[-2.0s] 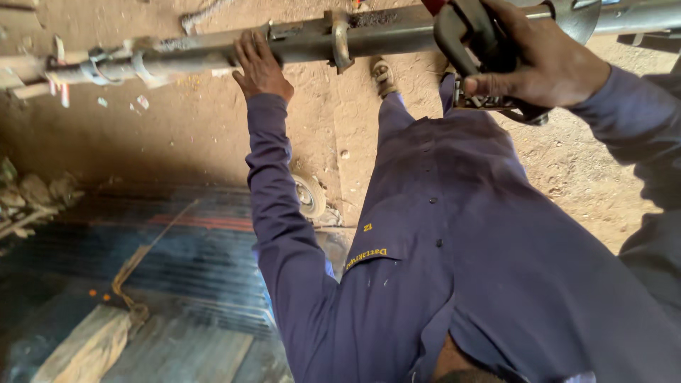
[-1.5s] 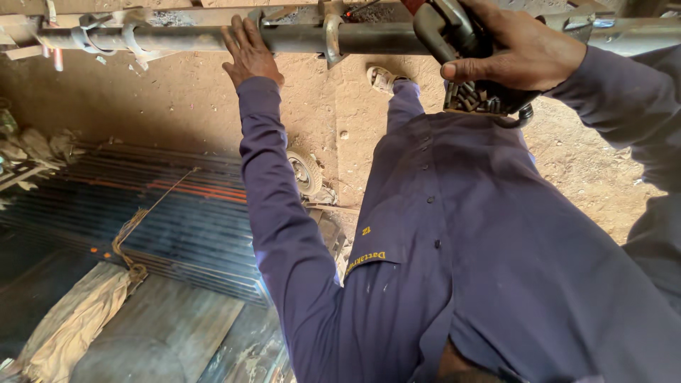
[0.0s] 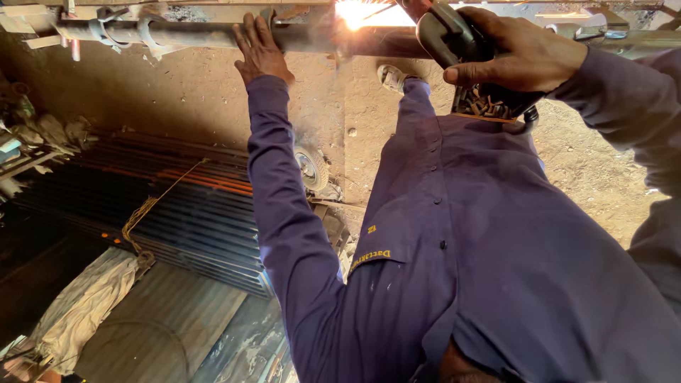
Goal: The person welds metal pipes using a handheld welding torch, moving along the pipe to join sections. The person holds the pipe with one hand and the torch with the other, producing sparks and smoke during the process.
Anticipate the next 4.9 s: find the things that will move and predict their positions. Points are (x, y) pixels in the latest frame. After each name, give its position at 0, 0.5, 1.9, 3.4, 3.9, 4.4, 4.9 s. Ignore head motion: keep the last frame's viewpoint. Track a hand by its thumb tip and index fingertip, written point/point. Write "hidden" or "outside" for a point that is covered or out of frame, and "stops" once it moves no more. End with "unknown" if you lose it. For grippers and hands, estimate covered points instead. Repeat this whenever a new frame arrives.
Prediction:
red and black welding electrode holder: (451, 35) (449, 39) (386, 161) (384, 153) (385, 153) (387, 154) (410, 185)
left hand: (287, 75)/(255, 13) (285, 69)/(256, 14) (345, 170)/(331, 149) (357, 174)/(346, 157) (358, 175)/(347, 159) (358, 176)/(347, 159) (367, 154)/(362, 137)
right hand: (449, 80)/(455, 15) (449, 92)/(458, 13) (376, 200)/(409, 153) (373, 189)/(408, 141) (375, 191)/(407, 140) (376, 191)/(408, 140) (395, 217)/(432, 179)

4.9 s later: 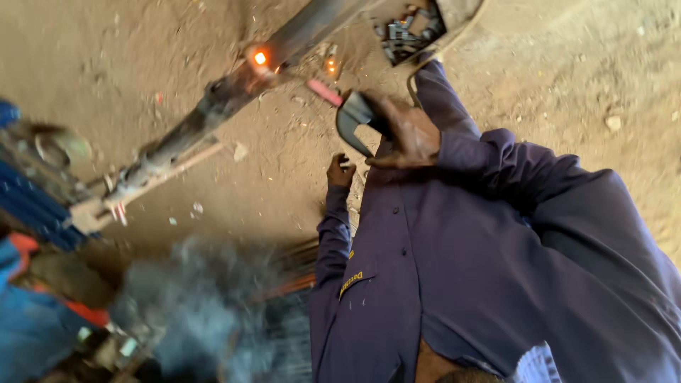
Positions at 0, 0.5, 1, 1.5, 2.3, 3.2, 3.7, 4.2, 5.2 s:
red and black welding electrode holder: (356, 112) (373, 126) (405, 78) (390, 55) (334, 122) (337, 140) (293, 159) (258, 162) (230, 147)
small metal lug: hidden hidden hidden (287, 122) hidden (225, 82) (216, 91) stops
left hand: (357, 159)/(345, 147) (377, 72)/(379, 58) (392, 48)/(387, 40) (296, 111)/(291, 111) (230, 93)/(221, 91) (238, 76)/(234, 72) (231, 91)/(223, 81) (202, 119)/(194, 107) (212, 121)/(207, 108)
right hand: (372, 160)/(367, 86) (397, 171)/(382, 99) (428, 127)/(410, 45) (414, 109)/(392, 21) (329, 164)/(346, 105) (333, 179)/(348, 127) (281, 187)/(306, 149) (247, 190)/(265, 171) (223, 174)/(244, 156)

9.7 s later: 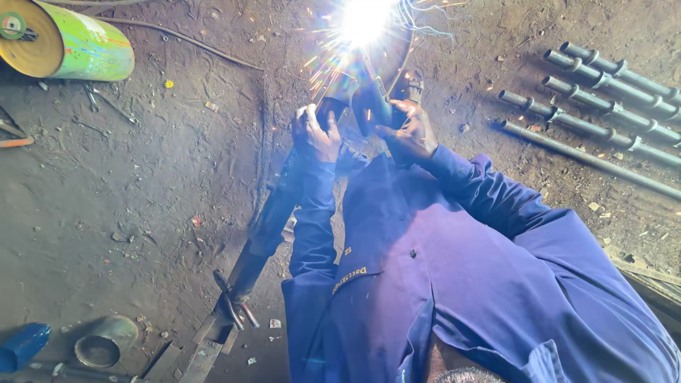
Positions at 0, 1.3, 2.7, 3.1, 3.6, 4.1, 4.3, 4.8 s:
red and black welding electrode holder: (371, 100) (373, 108) (471, 45) (444, 69) (406, 138) (385, 173) (378, 175) (364, 188)
left hand: (331, 113)/(312, 105) (329, 110)/(314, 106) (362, 74)/(328, 51) (331, 142)/(298, 133) (313, 193)/(276, 183) (305, 190)/(275, 168) (303, 192)/(272, 167) (300, 194)/(265, 168)
right hand: (377, 131)/(382, 106) (384, 143)/(392, 109) (492, 67)/(465, 68) (473, 99)/(443, 83) (435, 174)/(411, 136) (403, 207)/(394, 171) (396, 210)/(389, 179) (384, 222)/(374, 186)

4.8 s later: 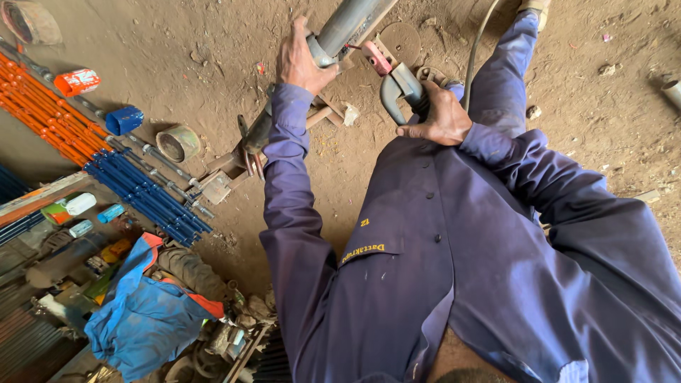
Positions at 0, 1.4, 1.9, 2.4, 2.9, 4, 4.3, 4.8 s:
red and black welding electrode holder: (400, 85) (394, 86) (394, 85) (433, 72) (449, 67) outside outside outside
left hand: (333, 67)/(301, 17) (336, 57)/(306, 10) (347, 56)/(305, 8) (345, 48)/(310, 2) (345, 46)/(315, 4) (305, 102)/(273, 78) (297, 104)/(274, 93) (306, 117)/(273, 97)
right hand: (403, 135)/(415, 89) (396, 135)/(409, 90) (395, 134)/(407, 90) (424, 126)/(441, 73) (438, 128)/(472, 53) (423, 28)/outside outside outside

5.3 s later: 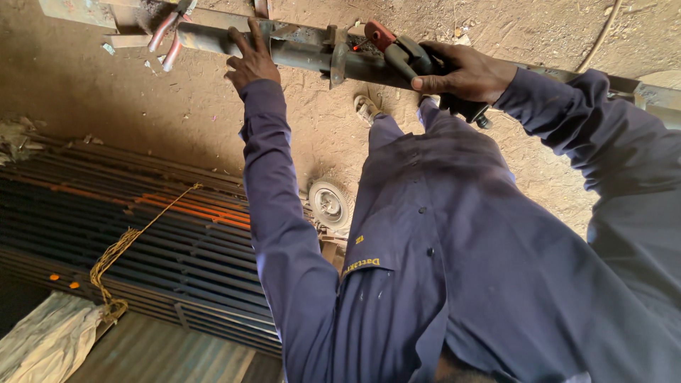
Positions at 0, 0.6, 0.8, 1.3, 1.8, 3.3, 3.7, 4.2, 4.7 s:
red and black welding electrode holder: (409, 59) (405, 58) (404, 59) (404, 60) (422, 85) (363, 123) stops
left hand: (263, 66)/(247, 14) (264, 64)/(249, 14) (264, 63)/(248, 13) (265, 60)/(251, 14) (274, 42)/(261, 16) (294, 29)/outside (296, 48)/(284, 0) (290, 30)/(284, 1) (292, 39)/(285, 0)
right hand: (415, 88)/(410, 50) (411, 87)/(407, 54) (411, 87)/(405, 58) (409, 88)/(402, 56) (411, 131)/(440, 69) (333, 154)/(390, 125) stops

